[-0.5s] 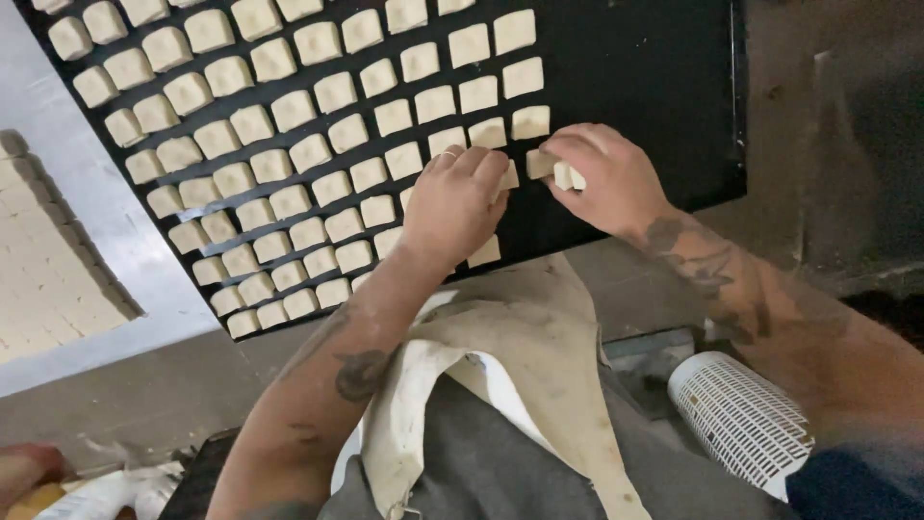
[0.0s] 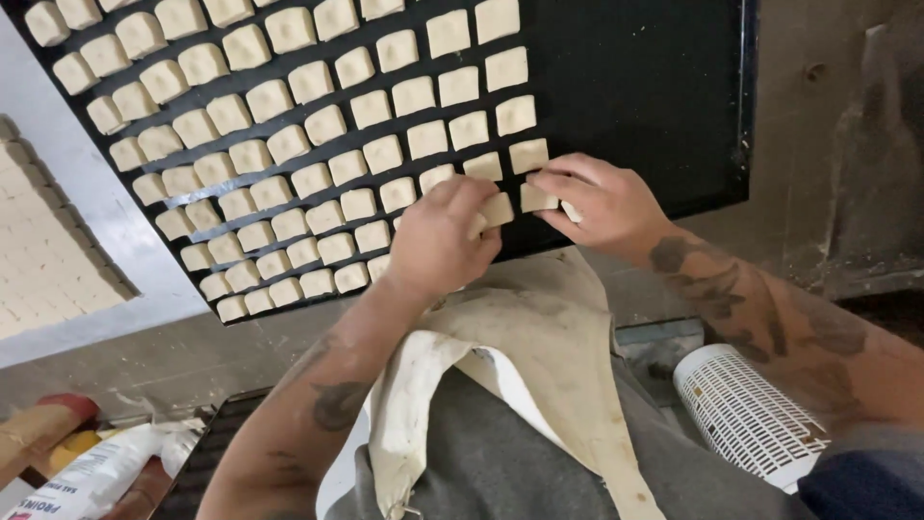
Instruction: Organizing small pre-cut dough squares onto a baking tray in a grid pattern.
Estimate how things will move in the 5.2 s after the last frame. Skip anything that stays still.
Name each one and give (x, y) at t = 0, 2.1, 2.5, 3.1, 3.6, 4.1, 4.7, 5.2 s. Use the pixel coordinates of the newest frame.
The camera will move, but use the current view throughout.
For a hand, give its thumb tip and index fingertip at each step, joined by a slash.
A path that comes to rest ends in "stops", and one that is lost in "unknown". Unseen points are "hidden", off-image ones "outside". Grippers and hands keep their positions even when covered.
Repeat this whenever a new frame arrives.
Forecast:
black baking tray: (404, 94) (420, 110) (392, 90) (401, 71) stops
dough square: (572, 211) (550, 236) stops
dough square: hidden hidden (32, 155) (32, 155) (8, 171) (35, 196) outside outside
dough square: hidden hidden (47, 185) (47, 185) (47, 185) (47, 208) hidden hidden
dough square: hidden hidden outside outside outside outside (209, 19) outside
dough square: hidden hidden outside outside outside outside (180, 43) outside
dough square: hidden hidden hidden hidden hidden outside (175, 70) hidden
left hand: (484, 223)/(496, 187) (155, 362)/(151, 352) (90, 369)/(113, 361) outside outside outside (206, 38)/outside outside

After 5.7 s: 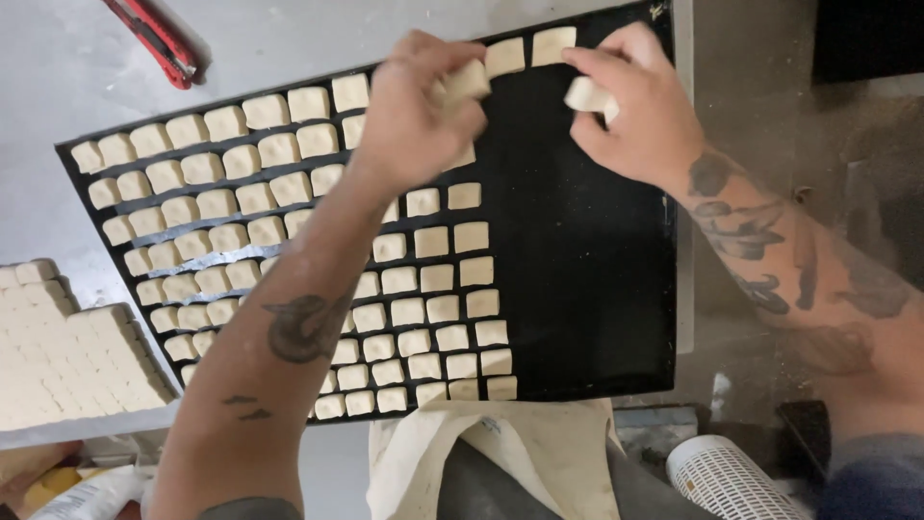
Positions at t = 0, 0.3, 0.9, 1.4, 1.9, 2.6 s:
dough square: (586, 95) (549, 91) (555, 94) (555, 94) hidden hidden
dough square: (609, 110) (590, 120) (551, 139) (533, 151) hidden hidden
dough square: (466, 81) (513, 102) (504, 104) (504, 104) hidden hidden
dough square: hidden hidden (511, 145) (494, 154) hidden hidden
stack of dough squares: (98, 321) (98, 321) (98, 321) (98, 321) (98, 321) (80, 347)
left hand: (466, 104)/(485, 55) (496, 110)/(502, 100) (497, 146)/(504, 138) (405, 254)/(396, 230) outside outside
right hand: (583, 106)/(566, 57) (551, 96)/(552, 97) (555, 148)/(548, 128) (540, 197)/(550, 158) outside outside

